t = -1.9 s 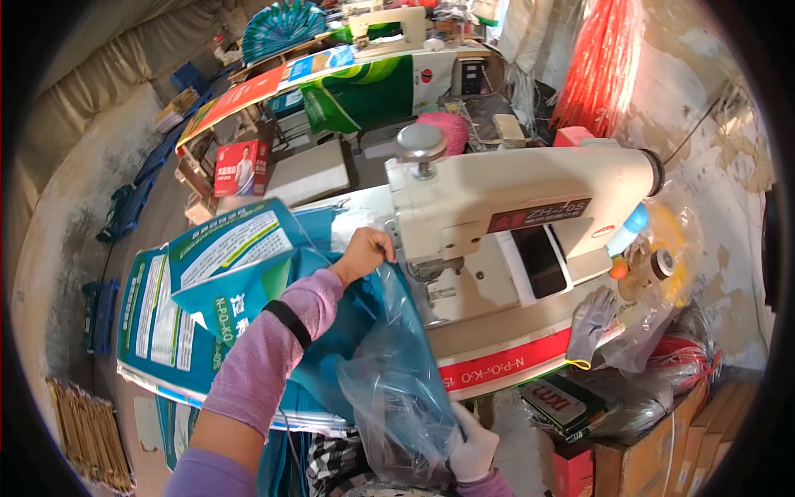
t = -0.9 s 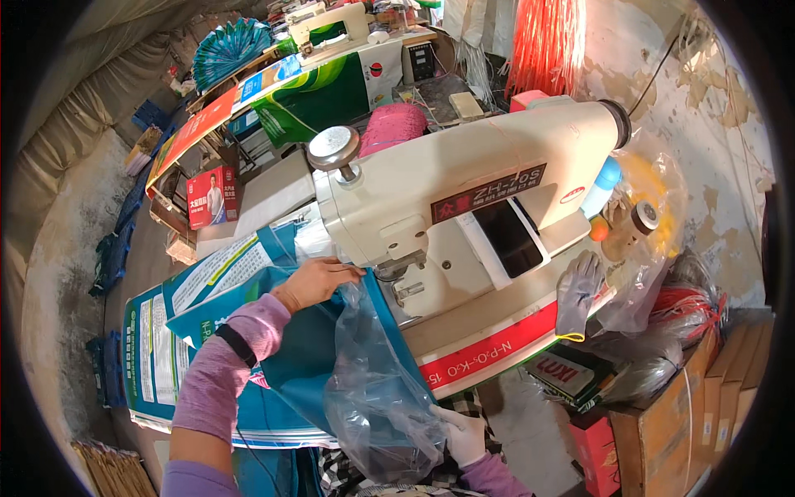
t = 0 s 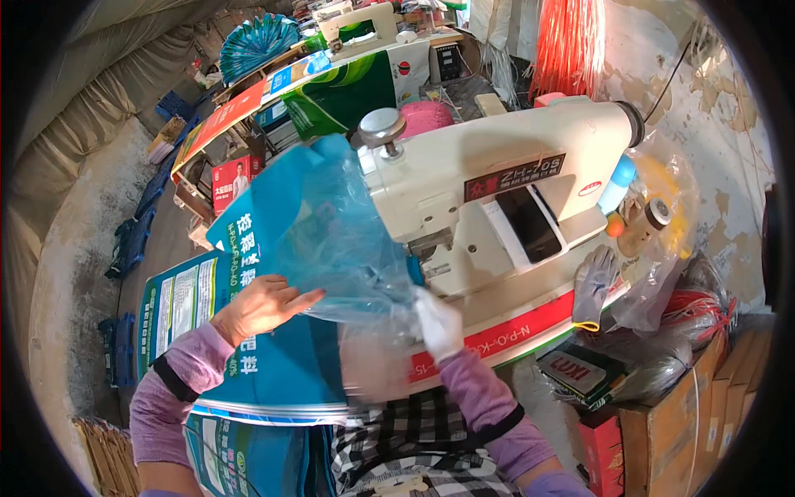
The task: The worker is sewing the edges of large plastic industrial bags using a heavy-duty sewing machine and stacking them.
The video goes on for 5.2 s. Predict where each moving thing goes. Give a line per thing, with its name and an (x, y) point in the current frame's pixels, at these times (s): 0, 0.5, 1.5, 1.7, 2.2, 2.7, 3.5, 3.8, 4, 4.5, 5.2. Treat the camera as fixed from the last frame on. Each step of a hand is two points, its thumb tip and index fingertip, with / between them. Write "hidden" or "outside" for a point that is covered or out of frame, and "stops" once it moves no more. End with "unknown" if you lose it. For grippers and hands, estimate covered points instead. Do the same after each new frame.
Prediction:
teal plastic fertilizer bag with clear liner: (292, 242) (305, 312) (308, 332) (312, 314) (308, 310) (288, 312) (299, 320) (322, 269) (303, 328) (276, 293) (263, 325)
left hand: (295, 311)/(321, 299) (384, 423)/(392, 406) (402, 457)/(405, 448) (398, 420)/(406, 410) (423, 454)/(433, 447) (365, 423)/(380, 402) (425, 470)/(423, 453) (332, 372)/(348, 348) (396, 464)/(417, 447) (183, 220)/(188, 210) (437, 324)/(445, 290)
right hand: (422, 307)/(421, 289) (415, 355)/(407, 339) (417, 383)/(427, 351) (414, 399)/(429, 356) (401, 303)/(410, 271) (409, 386)/(404, 366) (417, 337)/(429, 305) (423, 354)/(431, 312) (403, 304)/(410, 268) (417, 350)/(406, 321) (398, 445)/(411, 444)

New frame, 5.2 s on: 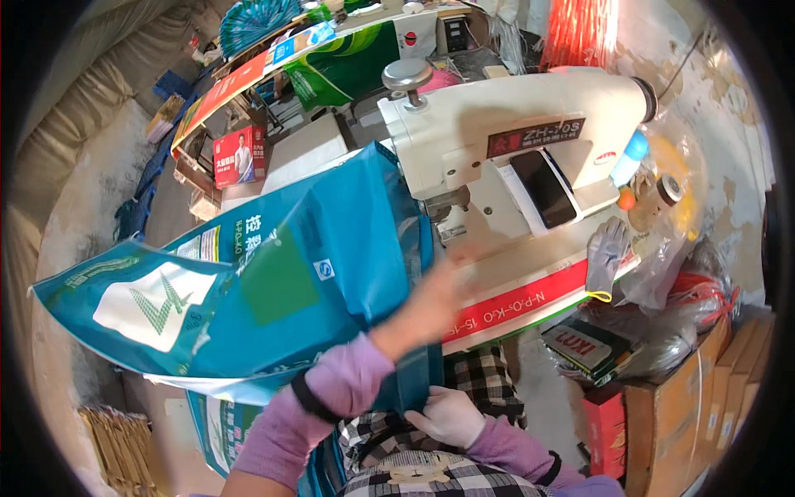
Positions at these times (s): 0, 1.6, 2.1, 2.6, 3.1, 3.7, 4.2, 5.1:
teal plastic fertilizer bag with clear liner: (267, 292) (314, 293) (262, 230) (186, 348) (167, 462) (233, 447) (202, 452) (202, 452)
teal plastic fertilizer bag with clear liner: (236, 236) (236, 236) (236, 236) (236, 236) (236, 236) (236, 236) (227, 305) (213, 312)
left hand: (452, 287)/(460, 252) (349, 429)/(328, 383) (239, 336)/(236, 306) (280, 450)/(268, 447) outside outside/(267, 496) (366, 313)/(359, 303) (361, 332)/(344, 312)
right hand: (410, 417)/(423, 416) (448, 377)/(460, 381) (362, 310)/(372, 314) (322, 293)/(324, 273) (273, 393)/(269, 393) (349, 423)/(340, 419) (401, 322)/(407, 314) (359, 316)/(358, 324)

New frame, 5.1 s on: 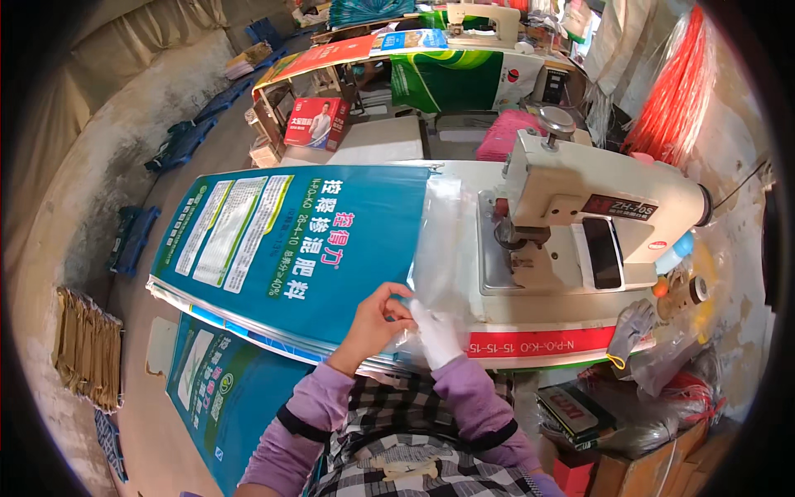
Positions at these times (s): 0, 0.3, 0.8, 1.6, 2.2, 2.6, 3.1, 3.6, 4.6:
teal plastic fertilizer bag with clear liner: (304, 242) (297, 247) (302, 243) (300, 282) (289, 288) (236, 323) (383, 305) (380, 306) (371, 238)
left hand: (413, 320)/(404, 296) (364, 304)/(351, 289) (366, 313)/(366, 315) (286, 414)/(289, 409) (285, 424)/(279, 423) (156, 212)/(159, 197) (462, 223)/(469, 227) (464, 239)/(482, 246) (458, 362)/(465, 326)
right hand: (412, 305)/(406, 313) (408, 324)/(418, 309) (376, 323)/(373, 320) (433, 244)/(433, 239) (430, 256)/(429, 252) (301, 406)/(276, 384) (505, 395)/(514, 375) (486, 409)/(494, 394) (484, 317)/(474, 306)

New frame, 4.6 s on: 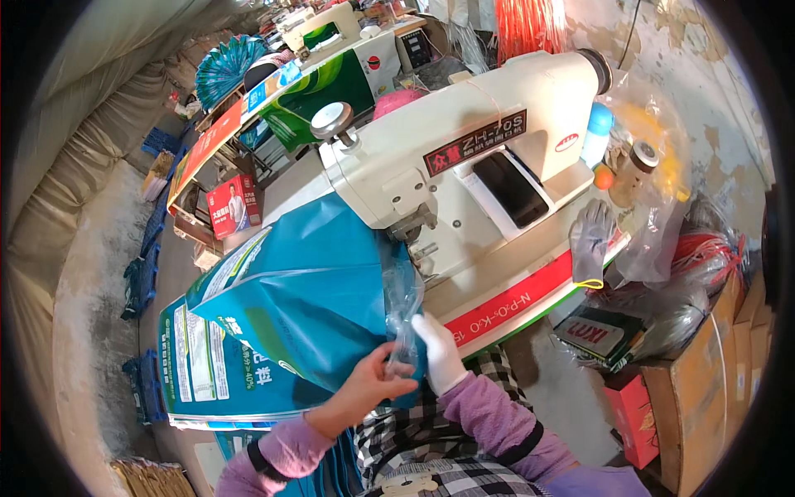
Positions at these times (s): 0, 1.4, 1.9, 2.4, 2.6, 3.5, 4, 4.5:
teal plastic fertilizer bag with clear liner: (304, 298) (312, 313) (305, 315) (294, 329) (305, 332) (279, 298) (275, 321) (256, 356)
left hand: (406, 380)/(400, 342) (424, 441)/(425, 429) (362, 392)/(371, 383) (422, 456)/(418, 443) (435, 464)/(435, 452) (158, 265)/(169, 246) (152, 366)/(153, 355) (345, 280)/(337, 262)
right hand: (412, 327)/(402, 319) (411, 287)/(410, 257) (424, 389)/(422, 357) (430, 396)/(428, 373) (424, 361)/(435, 323) (406, 299)/(408, 271) (389, 403)/(382, 386) (397, 433)/(416, 430)

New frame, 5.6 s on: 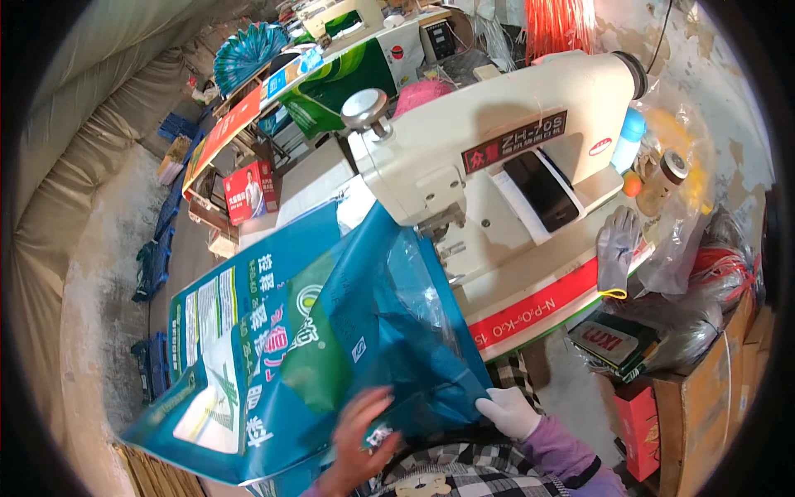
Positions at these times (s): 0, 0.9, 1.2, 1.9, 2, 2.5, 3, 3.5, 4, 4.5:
teal plastic fertilizer bag with clear liner: (311, 360) (267, 343) (227, 378) (262, 478) (262, 466) (238, 468) stops
teal plastic fertilizer bag with clear liner: (242, 292) (242, 292) (242, 292) (242, 292) (242, 292) (245, 332) (247, 330) (242, 345) (235, 343) (231, 369)
left hand: (398, 431)/(390, 390) (253, 403)/(243, 403) (313, 471)/(315, 464) outside outside (407, 345)/(389, 327) (313, 328)/(302, 321) (353, 363)/(339, 340) (339, 367)/(338, 372) (294, 482)/(291, 478)
right hand: (474, 406)/(481, 408) (336, 326)/(337, 298) (369, 307)/(361, 285) (338, 419)/(339, 412) (346, 417)/(348, 410) (385, 448)/(382, 444) (391, 325)/(404, 325) (345, 375)/(350, 369) (348, 397)/(346, 385) (356, 298)/(363, 300)

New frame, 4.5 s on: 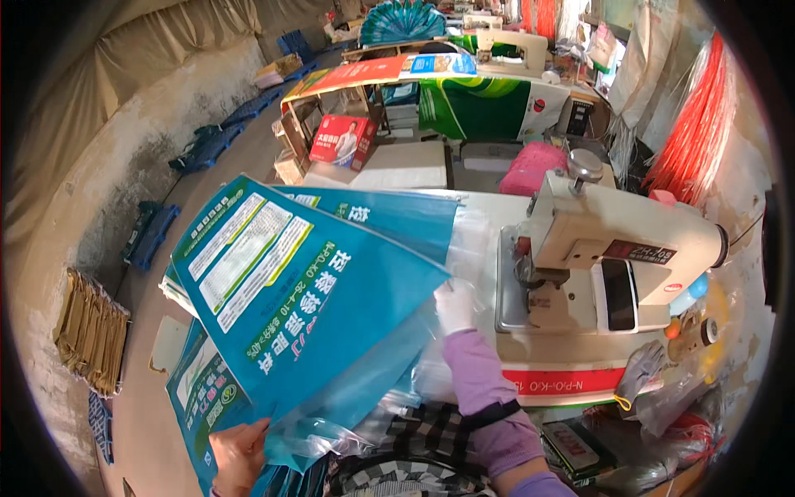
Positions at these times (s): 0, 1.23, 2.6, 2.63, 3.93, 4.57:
teal plastic fertilizer bag with clear liner: (304, 298) (337, 302) (412, 263) (403, 255) (413, 258) (414, 252)
left hand: (269, 435)/(270, 430) (349, 188)/(359, 184) (443, 372)/(459, 334) (446, 401)/(460, 357) (434, 355)/(454, 348) (491, 380)/(526, 356)
right hand: (427, 296)/(431, 301) (439, 386)/(443, 362) (483, 336)/(481, 325) (473, 340)/(470, 328) (465, 422)/(488, 385) (507, 343)/(529, 313)

